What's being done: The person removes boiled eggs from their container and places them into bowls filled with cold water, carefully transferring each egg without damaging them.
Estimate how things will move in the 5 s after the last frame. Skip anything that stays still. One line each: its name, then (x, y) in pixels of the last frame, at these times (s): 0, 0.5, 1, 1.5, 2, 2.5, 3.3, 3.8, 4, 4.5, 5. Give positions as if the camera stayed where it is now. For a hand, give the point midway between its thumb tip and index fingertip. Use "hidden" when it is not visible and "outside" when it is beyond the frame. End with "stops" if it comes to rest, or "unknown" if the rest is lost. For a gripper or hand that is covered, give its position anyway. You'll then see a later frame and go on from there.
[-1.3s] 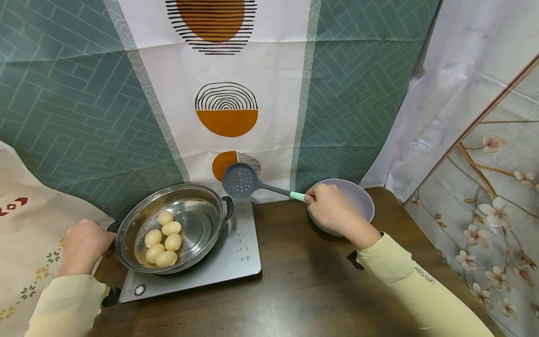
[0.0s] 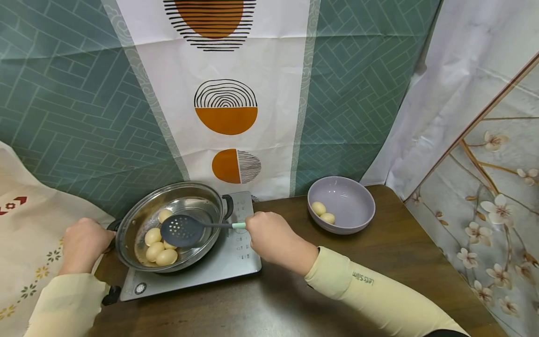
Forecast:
gray slotted spoon with mint handle: (203, 227) (200, 232) (196, 243) (194, 242) (194, 241) (202, 231) (216, 219) (237, 206) (249, 201) (267, 192) (284, 191)
boiled egg: (167, 258) (164, 258) (178, 257) (174, 256) (171, 253) (177, 242) (192, 229) (217, 213) (227, 208) (248, 196) (264, 193)
right hand: (251, 233) (246, 238) (247, 242) (244, 240) (245, 237) (249, 231) (265, 223) (287, 215) (298, 213) (318, 210) (332, 209)

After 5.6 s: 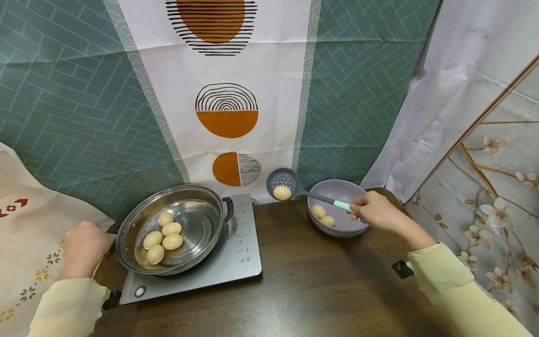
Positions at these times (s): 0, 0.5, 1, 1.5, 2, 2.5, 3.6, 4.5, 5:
gray slotted spoon with mint handle: (302, 192) (321, 192) (339, 195) (348, 200) (349, 203) (349, 204) (349, 203) (351, 199) (351, 198)
boiled egg: (282, 193) (305, 191) (325, 192) (334, 199) (335, 203) (335, 205) (336, 205) (343, 210) (343, 210)
right hand: (349, 211) (371, 215) (386, 220) (395, 226) (394, 228) (394, 228) (394, 225) stops

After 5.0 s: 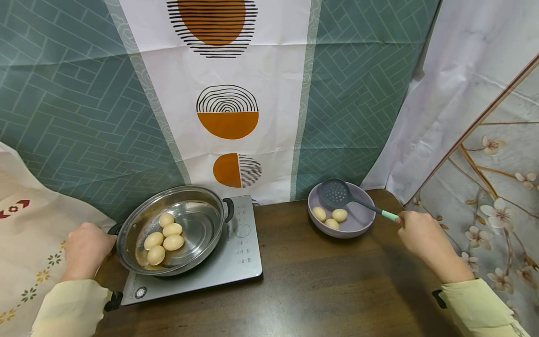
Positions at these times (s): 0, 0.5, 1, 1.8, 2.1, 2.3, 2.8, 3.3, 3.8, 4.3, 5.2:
gray slotted spoon with mint handle: (351, 198) (352, 191) (331, 185) (269, 182) (247, 191) (237, 194) (221, 203) (210, 218) (205, 222) (202, 235) (193, 246)
boiled egg: (174, 242) (174, 242) (174, 242) (174, 242) (174, 242) (174, 242) (174, 242) (174, 242) (174, 242) (169, 260) (171, 262)
right hand: (398, 223) (395, 217) (376, 211) (316, 206) (295, 210) (286, 213) (262, 218) (252, 232) (243, 236) (244, 243) (243, 246)

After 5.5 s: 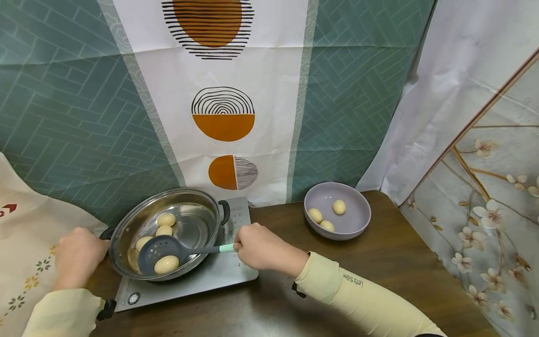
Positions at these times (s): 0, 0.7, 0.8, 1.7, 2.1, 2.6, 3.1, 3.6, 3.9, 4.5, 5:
gray slotted spoon with mint handle: (186, 252) (192, 241) (194, 238) (201, 227) (215, 222) (229, 214) (240, 208) (254, 203) (265, 200) (294, 197) (319, 196)
boiled egg: (167, 265) (168, 253) (170, 250) (178, 237) (190, 229) (206, 221) (218, 213) (233, 207) (245, 203) (275, 198) (302, 195)
right hand: (235, 252) (240, 244) (242, 242) (249, 236) (261, 230) (276, 226) (288, 222) (303, 221) (314, 220) (341, 221) (366, 223)

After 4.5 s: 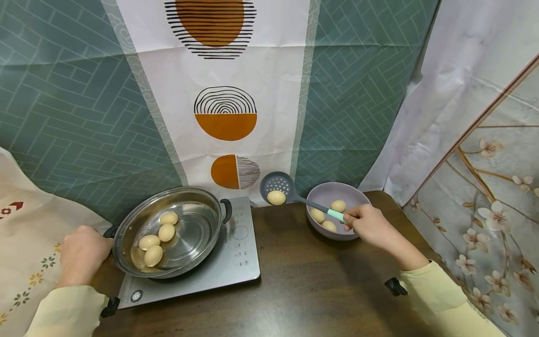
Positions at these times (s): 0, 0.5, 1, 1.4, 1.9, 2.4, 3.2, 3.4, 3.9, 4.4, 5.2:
gray slotted spoon with mint handle: (296, 197) (321, 196) (337, 199) (343, 202) (345, 204) (347, 204) (349, 199) (347, 197) (327, 187) (280, 179) (220, 207)
boiled egg: (276, 198) (304, 196) (321, 198) (328, 200) (329, 204) (329, 209) (345, 222) stops
right hand: (343, 221) (368, 223) (380, 228) (383, 231) (385, 230) (387, 232) (390, 227) (389, 226) (371, 218) (325, 209) (264, 226)

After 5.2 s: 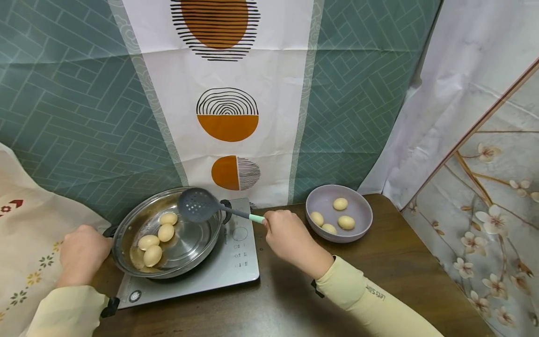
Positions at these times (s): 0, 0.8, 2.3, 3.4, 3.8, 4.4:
gray slotted spoon with mint handle: (221, 207) (192, 227) (184, 245) (202, 231) (214, 223) (233, 215)
boiled egg: (152, 256) (152, 256) (151, 258) (172, 238) (185, 229) (205, 219)
right hand: (264, 227) (232, 243) (233, 249) (250, 239) (261, 234) (279, 230)

